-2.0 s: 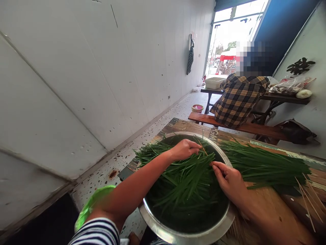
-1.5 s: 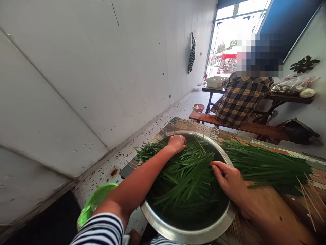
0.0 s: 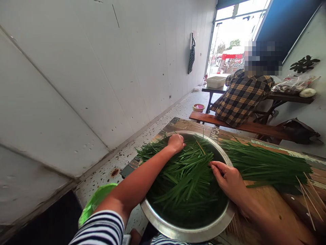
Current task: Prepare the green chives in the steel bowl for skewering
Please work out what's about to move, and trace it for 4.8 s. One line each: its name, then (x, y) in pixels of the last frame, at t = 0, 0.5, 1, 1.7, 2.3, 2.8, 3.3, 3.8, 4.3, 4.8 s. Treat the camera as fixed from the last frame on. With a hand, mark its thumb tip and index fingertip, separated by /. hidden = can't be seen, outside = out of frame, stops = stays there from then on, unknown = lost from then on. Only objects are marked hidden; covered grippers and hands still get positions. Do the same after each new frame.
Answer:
left hand: (185, 145)/(183, 144) (188, 140)/(188, 142) (194, 141)/(194, 143) (195, 142)/(196, 141) (196, 141)/(196, 144) (194, 141)/(195, 145) (194, 142)/(196, 142) (194, 142)/(196, 143) (201, 154)/(204, 154) (185, 143)/(184, 143)

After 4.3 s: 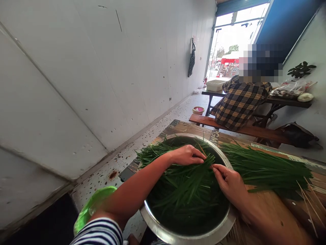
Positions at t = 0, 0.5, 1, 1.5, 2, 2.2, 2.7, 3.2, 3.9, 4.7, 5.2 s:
left hand: (201, 157)/(204, 157) (185, 145)/(184, 146) (185, 143)/(185, 143) (193, 144)/(194, 143) (194, 146)/(195, 144) (195, 142)/(195, 142) (195, 143)/(195, 142) (194, 144)/(195, 143) (194, 144)/(195, 143) (205, 155)/(207, 155) (185, 145)/(184, 144)

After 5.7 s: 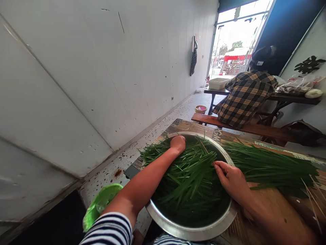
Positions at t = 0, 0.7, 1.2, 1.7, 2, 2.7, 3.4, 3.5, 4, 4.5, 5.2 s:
left hand: (185, 143)/(185, 144) (188, 144)/(188, 143) (195, 156)/(195, 154) (195, 144)/(195, 145) (195, 143)/(196, 144) (196, 143)/(198, 143) (189, 144)/(188, 144) (190, 144)/(189, 144) (191, 142)/(189, 142) (195, 143)/(197, 140) (191, 148)/(192, 149)

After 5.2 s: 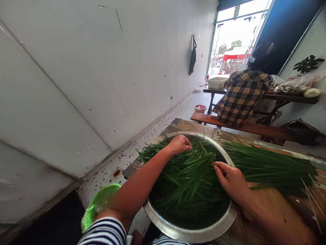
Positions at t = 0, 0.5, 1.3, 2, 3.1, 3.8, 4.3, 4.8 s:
left hand: (190, 148)/(191, 149) (192, 143)/(194, 143) (194, 143)/(196, 142) (196, 142)/(198, 142) (190, 146)/(188, 147) (195, 144)/(196, 143) (195, 144)/(196, 143) (198, 148)/(200, 146)

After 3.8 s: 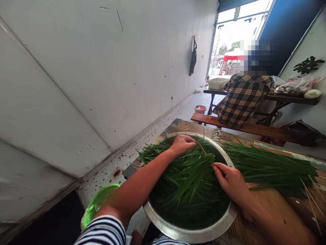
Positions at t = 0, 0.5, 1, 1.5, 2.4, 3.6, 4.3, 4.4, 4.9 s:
left hand: (195, 144)/(196, 143) (195, 145)/(196, 143) (198, 148)/(199, 147) (193, 149)/(191, 149) (192, 140)/(196, 139) (196, 146)/(197, 146) (196, 141)/(195, 142) (196, 142)/(195, 142) (197, 142)/(197, 142)

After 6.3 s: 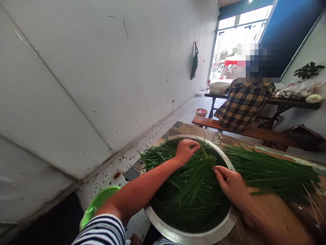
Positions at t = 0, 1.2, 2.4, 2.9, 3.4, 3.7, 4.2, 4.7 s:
left hand: (200, 147)/(201, 147) (184, 147)/(184, 147) (197, 146)/(198, 147) (197, 146)/(199, 146) (197, 149)/(198, 150) (197, 158)/(190, 157) (190, 147)/(190, 147) (191, 147)/(190, 147)

